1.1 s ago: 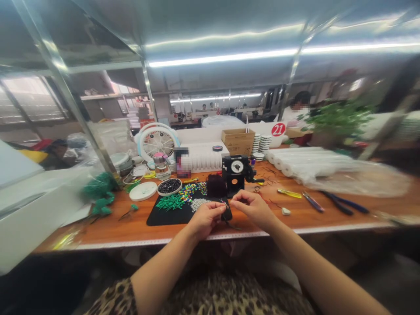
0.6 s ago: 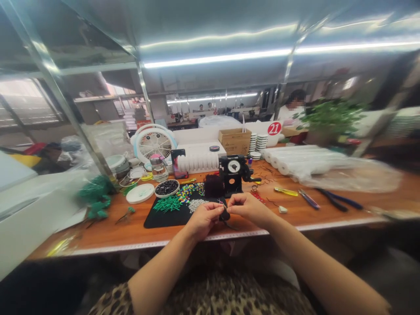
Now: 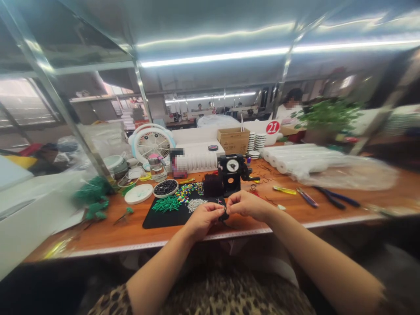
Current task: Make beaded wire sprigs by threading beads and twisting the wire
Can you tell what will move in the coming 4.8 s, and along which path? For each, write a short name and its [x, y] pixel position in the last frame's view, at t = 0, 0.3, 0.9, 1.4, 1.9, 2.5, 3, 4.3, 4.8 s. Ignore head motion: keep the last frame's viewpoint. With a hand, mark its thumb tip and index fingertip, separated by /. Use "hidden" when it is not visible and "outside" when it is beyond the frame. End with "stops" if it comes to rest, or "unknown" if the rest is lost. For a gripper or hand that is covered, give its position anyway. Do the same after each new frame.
thin wire sprig with green and white beads: [224, 214] [226, 215] [228, 217] [228, 217] [227, 214] [227, 212] [226, 210] [215, 227] [215, 226]
left hand: [227, 211]/[225, 214] [228, 213]/[227, 215] [230, 213]/[228, 218] [230, 215]/[227, 220] [229, 213]/[227, 218] [227, 211]/[225, 211] [227, 201]/[224, 203] [216, 222]/[210, 229] [219, 220]/[211, 226]
right hand: [229, 212]/[229, 213] [230, 213]/[231, 215] [229, 213]/[233, 213] [231, 216]/[228, 212] [226, 200]/[226, 203] [225, 200]/[227, 204] [226, 193]/[228, 197] [213, 219]/[218, 223] [214, 217]/[219, 220]

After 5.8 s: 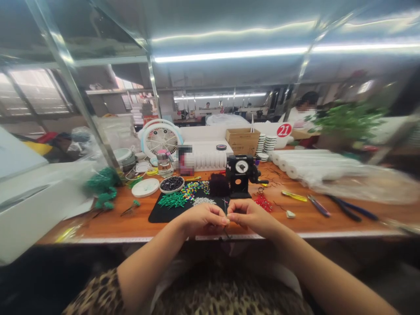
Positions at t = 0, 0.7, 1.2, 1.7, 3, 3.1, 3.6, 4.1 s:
thin wire sprig with green and white beads: [227, 228] [228, 234] [228, 234] stops
left hand: [230, 224]/[223, 225] [231, 231]/[226, 231] [233, 235]/[234, 233] [232, 235]/[225, 237] [231, 233]/[224, 237] [230, 234]/[223, 238] [226, 235]/[220, 238] [228, 238]/[221, 241]
right hand: [226, 217]/[231, 219] [228, 221]/[232, 223] [230, 224]/[226, 224] [230, 226]/[229, 227] [225, 227]/[228, 231] [224, 227]/[228, 233] stops

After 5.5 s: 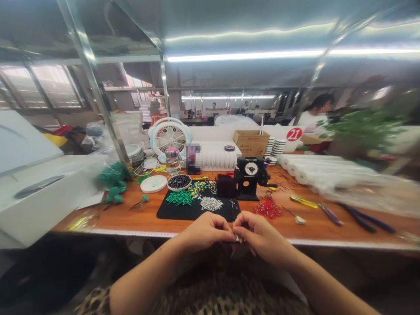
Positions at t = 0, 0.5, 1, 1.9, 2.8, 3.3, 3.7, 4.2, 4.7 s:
thin wire sprig with green and white beads: [237, 237] [236, 238] [238, 240] [239, 237] [240, 234] [237, 237] [240, 237] [237, 228] [237, 229]
left hand: [239, 238]/[231, 241] [240, 238]/[230, 241] [240, 243]/[232, 244] [247, 249]/[240, 252] [242, 238]/[236, 241] [243, 245]/[236, 250] [245, 247]/[239, 252] [236, 222]/[233, 228] [236, 229]/[236, 235]
right hand: [232, 227]/[238, 234] [232, 228]/[232, 231] [235, 229]/[240, 236] [241, 235]/[246, 243] [241, 225]/[239, 229] [239, 235]/[243, 241] [246, 232]/[237, 233] [238, 226]/[238, 238] [237, 229]/[234, 242]

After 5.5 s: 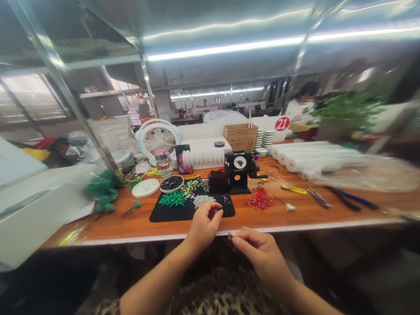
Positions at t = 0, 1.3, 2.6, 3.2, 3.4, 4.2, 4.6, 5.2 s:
thin wire sprig with green and white beads: [230, 236] [223, 237] [224, 237] [221, 237] stops
left hand: [223, 212]/[222, 211] [218, 245]/[217, 229] [223, 250]/[224, 234] [221, 244]/[222, 233] [219, 241]/[218, 229] [222, 234]/[217, 237] [221, 234]/[216, 235] [221, 232]/[219, 242]
right hand: [234, 237]/[237, 253] [231, 239]/[231, 253] [230, 238]/[231, 254] [229, 238]/[227, 250] [229, 240]/[225, 250] [229, 242]/[231, 261] [229, 241]/[225, 253] [230, 240]/[223, 245]

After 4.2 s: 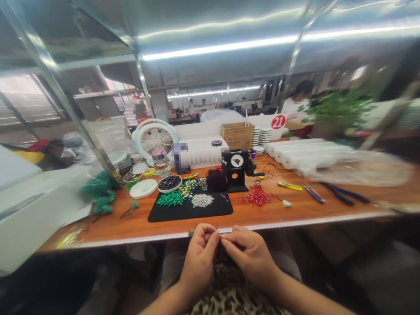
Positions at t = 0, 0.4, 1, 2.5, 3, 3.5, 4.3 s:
left hand: [219, 232]/[215, 235] [218, 231]/[213, 233] [218, 230]/[217, 240] [219, 239]/[219, 249] [223, 237]/[215, 249] [224, 239]/[218, 252] [222, 239]/[218, 252]
right hand: [226, 239]/[229, 258] [226, 238]/[222, 250] [227, 237]/[220, 243] [227, 242]/[222, 250] [229, 247]/[223, 250] [228, 244]/[227, 257] [229, 246]/[225, 254]

